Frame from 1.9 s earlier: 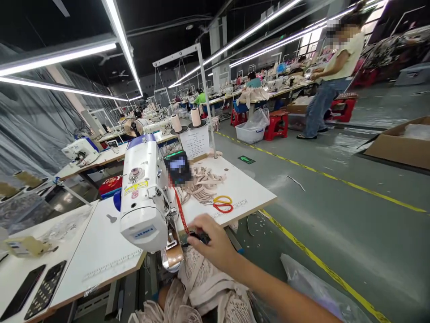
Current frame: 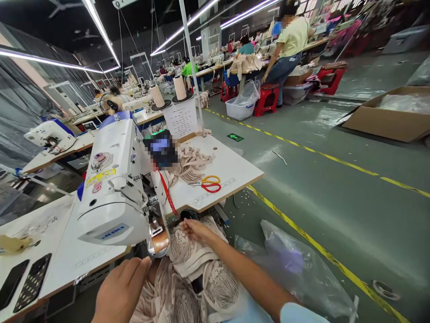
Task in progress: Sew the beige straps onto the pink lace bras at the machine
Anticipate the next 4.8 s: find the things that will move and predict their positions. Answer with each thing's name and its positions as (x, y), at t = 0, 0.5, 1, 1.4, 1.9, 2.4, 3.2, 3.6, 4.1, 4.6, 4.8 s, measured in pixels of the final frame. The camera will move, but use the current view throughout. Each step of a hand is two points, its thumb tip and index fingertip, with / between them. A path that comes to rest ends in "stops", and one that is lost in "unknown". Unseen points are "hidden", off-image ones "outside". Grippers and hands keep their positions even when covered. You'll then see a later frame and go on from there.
black thread snips on a red cord: hidden (240, 208) (221, 227) (184, 263) (172, 254) (181, 250) (159, 234) (159, 235) (158, 236) (222, 233) (201, 239)
right hand: (181, 221)/(181, 227) (242, 199)/(239, 201) unknown

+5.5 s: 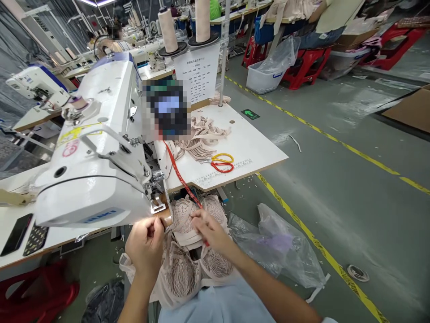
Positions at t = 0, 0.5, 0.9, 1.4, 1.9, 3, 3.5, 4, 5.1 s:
pink lace bra: (195, 269) (195, 269) (195, 269) (195, 269) (195, 269) hidden hidden (187, 249) (177, 247)
left hand: (156, 220)/(159, 229) (154, 218)/(154, 236) (154, 216)/(148, 241) (155, 215)/(149, 238) (154, 216)/(147, 237) unknown
right hand: (194, 217)/(192, 221) (229, 216)/(228, 210) (225, 217)/(225, 212) (217, 216)/(214, 212) (162, 211)/(153, 210) (170, 122)/(179, 111) (167, 117)/(174, 110) (178, 285)/(169, 246) unknown

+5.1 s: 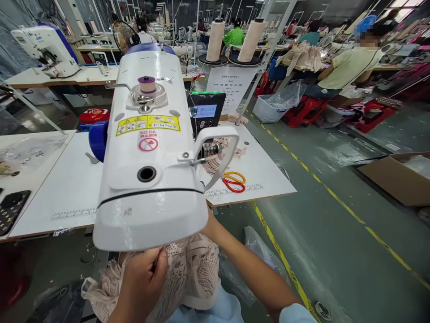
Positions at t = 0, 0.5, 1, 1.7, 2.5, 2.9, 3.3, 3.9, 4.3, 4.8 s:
pink lace bra: (185, 267) (185, 270) (189, 265) (186, 259) (196, 261) (196, 260) (196, 256) (196, 256) (197, 254) (188, 259)
left hand: (165, 252)/(171, 234) (164, 251)/(170, 236) (165, 250)/(167, 237) (165, 248)/(167, 240) (190, 256)/(184, 234) (185, 252)/(183, 230) (185, 252)/(184, 230) (184, 252)/(184, 230) (182, 255)/(179, 234) (158, 235)/(158, 233)

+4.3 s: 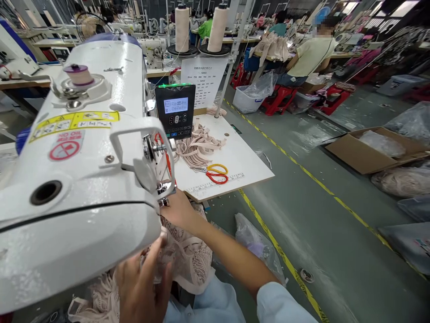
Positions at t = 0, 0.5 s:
pink lace bra: (183, 256) (176, 262)
left hand: (164, 261)/(159, 240) (137, 245)/(139, 242)

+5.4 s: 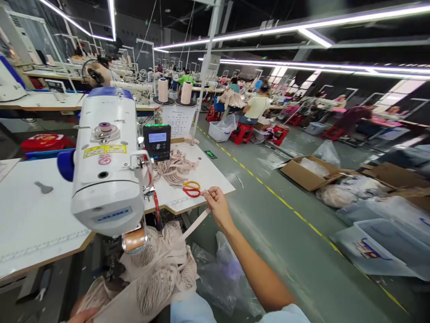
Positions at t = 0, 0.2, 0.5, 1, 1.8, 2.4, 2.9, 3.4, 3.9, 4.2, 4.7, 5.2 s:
pink lace bra: hidden (145, 285) (149, 273) (152, 278) (147, 283) (147, 280) (150, 268) (152, 280) (153, 280) (154, 280) (153, 280) (155, 262)
beige strap: hidden (196, 226) (175, 243) (141, 283) (135, 284) (145, 272) (137, 281) (141, 270) (147, 270) (149, 270) (147, 267) (137, 241)

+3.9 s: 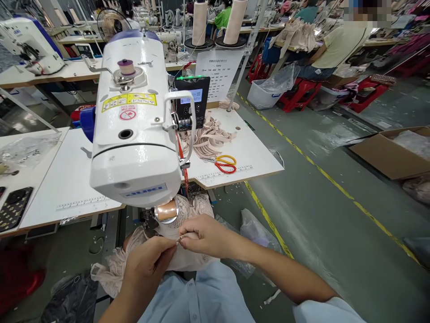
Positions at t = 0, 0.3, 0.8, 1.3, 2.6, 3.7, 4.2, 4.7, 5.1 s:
pink lace bra: (185, 251) (185, 251) (185, 251) (187, 235) (187, 225) (192, 221) (192, 222) (183, 227) (114, 311)
beige strap: (179, 240) (181, 241) (178, 238) (167, 211) hidden hidden hidden hidden hidden
left hand: (172, 247)/(176, 248) (174, 245)/(179, 247) (174, 240)/(172, 252) (151, 227)/(164, 216) (161, 224)/(166, 210) (164, 220)/(166, 207) (161, 221)/(165, 209) (157, 226)/(158, 222) (112, 268)/(124, 275)
right hand: (183, 241)/(180, 245) (184, 246)/(178, 246) (180, 238)/(180, 241) (172, 209)/(179, 214) (178, 201)/(167, 195) (178, 197)/(168, 195) (178, 199)/(172, 198) (183, 212)/(183, 211) (128, 309)/(125, 282)

